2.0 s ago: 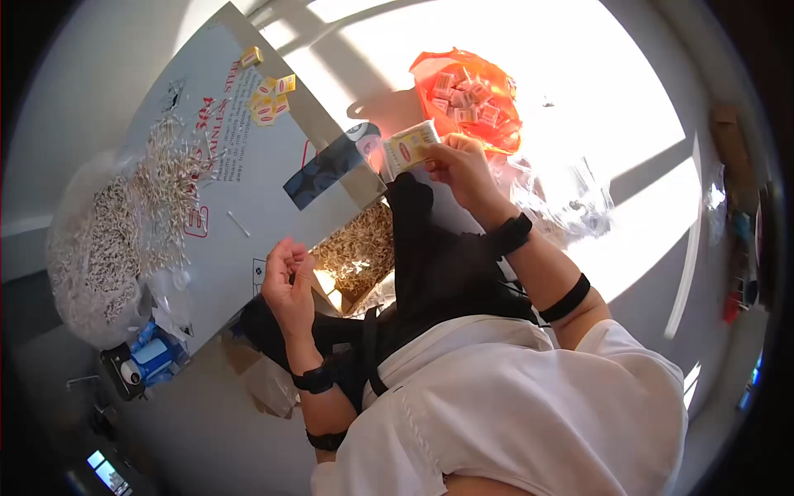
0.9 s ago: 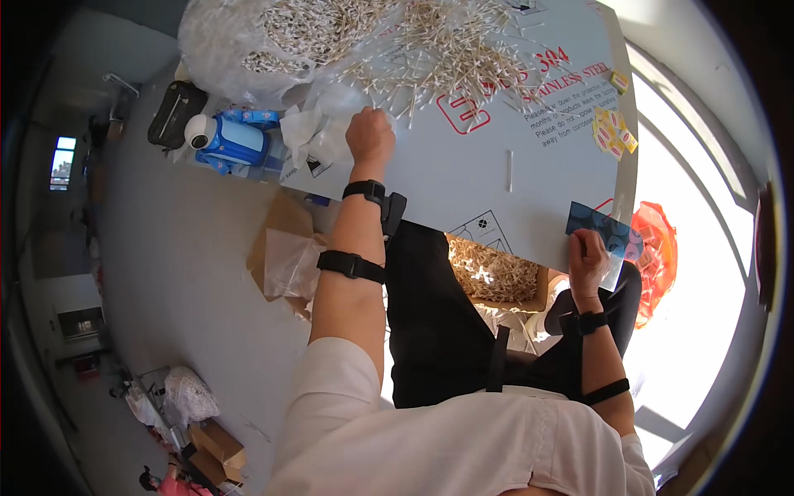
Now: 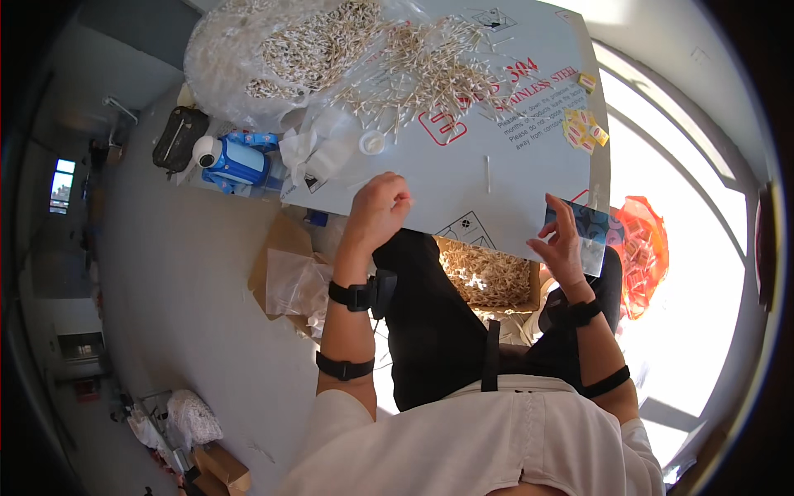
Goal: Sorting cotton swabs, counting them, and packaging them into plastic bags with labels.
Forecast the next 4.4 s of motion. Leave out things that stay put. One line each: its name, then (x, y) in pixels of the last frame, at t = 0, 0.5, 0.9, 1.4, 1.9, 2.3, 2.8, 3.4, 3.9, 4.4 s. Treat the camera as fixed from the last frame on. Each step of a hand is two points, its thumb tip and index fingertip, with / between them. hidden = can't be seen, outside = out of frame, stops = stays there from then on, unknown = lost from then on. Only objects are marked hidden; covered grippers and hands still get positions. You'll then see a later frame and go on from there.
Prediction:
small clear zip bag: (397, 221) (536, 268) (544, 265) (553, 273) (584, 250) (622, 247) (626, 234) (620, 234) (602, 225) (614, 229)
left hand: (407, 201)/(400, 197) (518, 266)/(512, 260) (519, 272)/(517, 279) (555, 289)/(542, 289) (563, 250)/(561, 251) (610, 227)/(609, 226) (617, 213)/(621, 211) (605, 211)/(607, 210) (585, 209)/(583, 204) (508, 112)/(505, 113)
right hand: (533, 244)/(546, 201) (550, 264)/(550, 269) (562, 269)/(564, 267) (555, 281)/(552, 286) (582, 262)/(581, 271) (616, 256)/(611, 267) (613, 235)/(612, 238) (602, 231)/(600, 239) (577, 233)/(576, 244) (568, 249)/(577, 254)

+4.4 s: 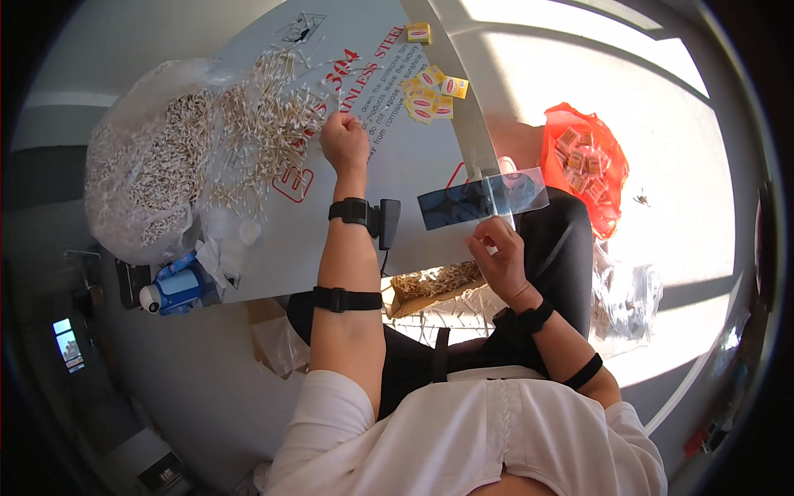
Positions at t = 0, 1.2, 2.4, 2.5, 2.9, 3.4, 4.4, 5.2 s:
bunch of cotton swabs: hidden (306, 139) (382, 186) (387, 185) (385, 186) (378, 192) (398, 198) (406, 197)
left hand: (353, 119)/(351, 122) (323, 158)/(319, 138) (365, 205)/(355, 178) (375, 203)/(369, 177) (374, 197)/(366, 190) (337, 199)/(332, 201) (380, 183)/(376, 181) (437, 253)/(431, 251)
right hand: (470, 237)/(483, 238) (411, 203)/(398, 182) (423, 180)/(409, 156) (424, 169)/(408, 153) (425, 179)/(426, 175) (403, 193)/(397, 175) (416, 190)/(416, 188) (431, 180)/(419, 161)

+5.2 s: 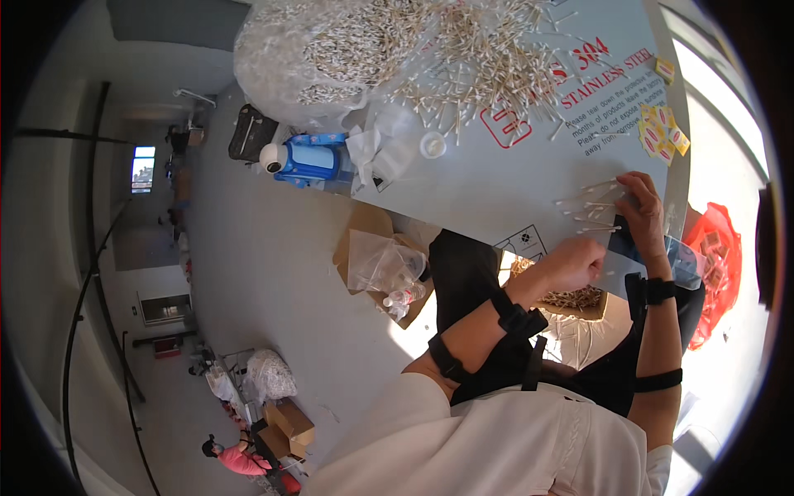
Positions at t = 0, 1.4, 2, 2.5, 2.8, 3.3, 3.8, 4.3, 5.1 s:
bunch of cotton swabs: (594, 205) (592, 203) (595, 202) (600, 206) (597, 208) (599, 215) (599, 218) (603, 221) (604, 208)
left hand: (593, 271)/(590, 267) (553, 202)/(555, 196) (571, 196)/(576, 187) (585, 190)/(589, 175) (570, 200)/(574, 193) (589, 214)/(593, 207) (589, 241)/(593, 227) (591, 225)/(594, 207) (594, 214)/(593, 207)
right hand: (622, 204)/(621, 181) (606, 223)/(611, 203) (603, 237)/(607, 234) (618, 229)/(617, 221) (612, 210)/(613, 211) (613, 186)/(616, 181) (611, 203)/(614, 196) (609, 234)/(613, 213) (602, 237)/(597, 244)

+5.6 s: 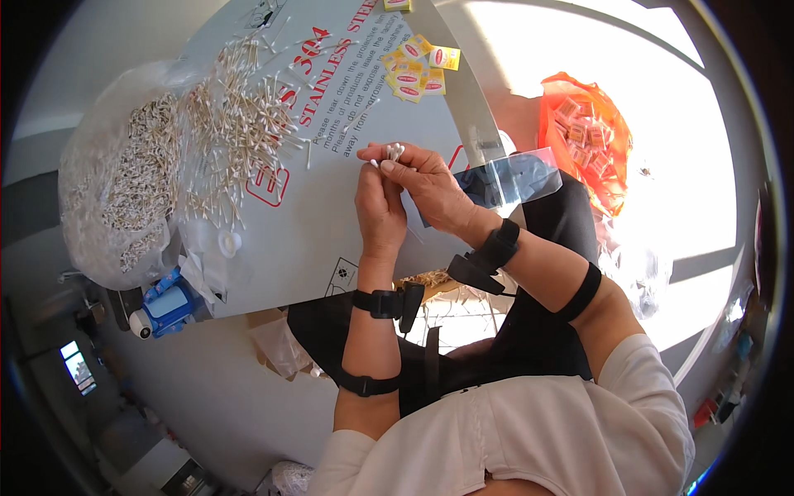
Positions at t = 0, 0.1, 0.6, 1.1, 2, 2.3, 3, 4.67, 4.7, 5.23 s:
bunch of cotton swabs: (392, 155) (387, 154) (405, 116) (415, 123) (410, 122) (406, 117) (388, 139) (381, 138) (381, 139) (384, 132)
left hand: (394, 168)/(392, 170) (393, 162)/(390, 156) (377, 190)/(356, 189) (351, 133)/(342, 134) (390, 171)/(390, 175) (364, 162)/(365, 161) (392, 130)/(385, 116) (312, 156)/(310, 168) (319, 155)/(319, 166) (324, 134)/(323, 133)
right hand: (382, 166)/(365, 155) (378, 162)/(361, 155) (397, 109)/(385, 118) (416, 101)/(405, 107) (404, 106)/(393, 107) (400, 108)/(385, 109) (381, 155)/(369, 144) (362, 126)/(357, 134) (361, 127)/(355, 134) (371, 114)/(359, 117)

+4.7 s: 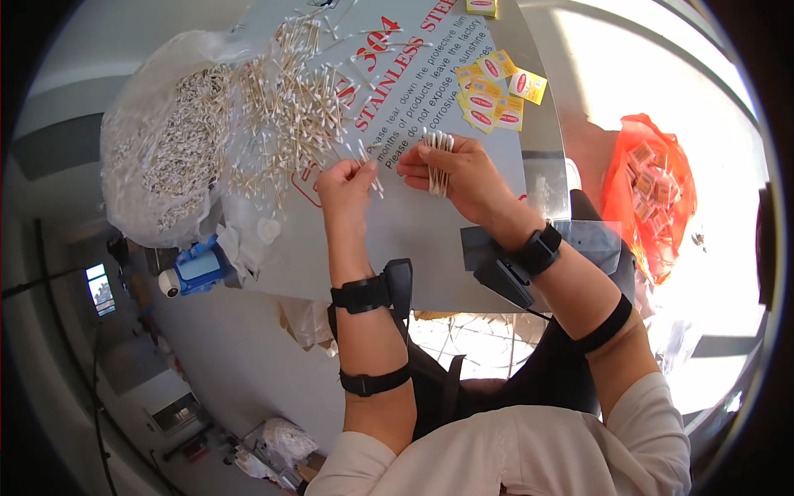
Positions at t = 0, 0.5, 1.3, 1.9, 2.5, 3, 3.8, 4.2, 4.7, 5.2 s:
bunch of cotton swabs: (438, 162) (442, 158) (445, 155) (440, 156) (446, 148) (445, 145) (433, 132) (434, 158) (441, 149) (460, 145)
left hand: (370, 162)/(367, 173) (376, 144)/(375, 142) (347, 111)/(340, 106) (388, 119)/(387, 123) (410, 135)/(408, 137) (362, 175)/(358, 163) (395, 164)/(378, 137) (412, 188)/(413, 122) (419, 198)/(414, 130) (417, 195)/(401, 145)
right hand: (418, 145)/(411, 151) (430, 135)/(418, 134) (427, 135)/(422, 143) (426, 143)/(418, 142) (433, 131)/(426, 129) (439, 125)/(428, 125) (416, 147)/(410, 141) (423, 172)/(419, 151) (428, 156)/(418, 132) (446, 134)/(430, 128)

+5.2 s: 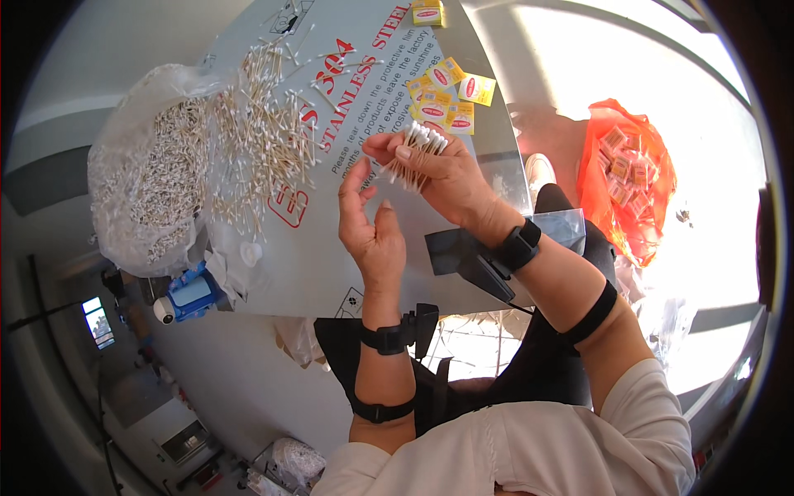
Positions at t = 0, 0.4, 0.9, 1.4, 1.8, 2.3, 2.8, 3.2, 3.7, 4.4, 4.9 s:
left hand: (383, 206)/(361, 161) (394, 209)/(374, 169) (404, 203)/(395, 189) (407, 177)/(403, 167) (395, 180)/(390, 175) (372, 193)/(362, 180) (388, 191)/(380, 174) (391, 178)/(382, 174) (378, 192)/(370, 183) (399, 182)/(391, 178) (390, 209)/(385, 212)
right hand: (400, 146)/(386, 142) (434, 121)/(424, 125) (438, 115)/(427, 121) (428, 125)/(414, 131) (416, 132)/(400, 139) (397, 148)/(380, 156) (419, 133)/(406, 140) (420, 130)/(404, 142) (427, 125)/(411, 140) (428, 128)/(405, 145) (431, 114)/(415, 128)

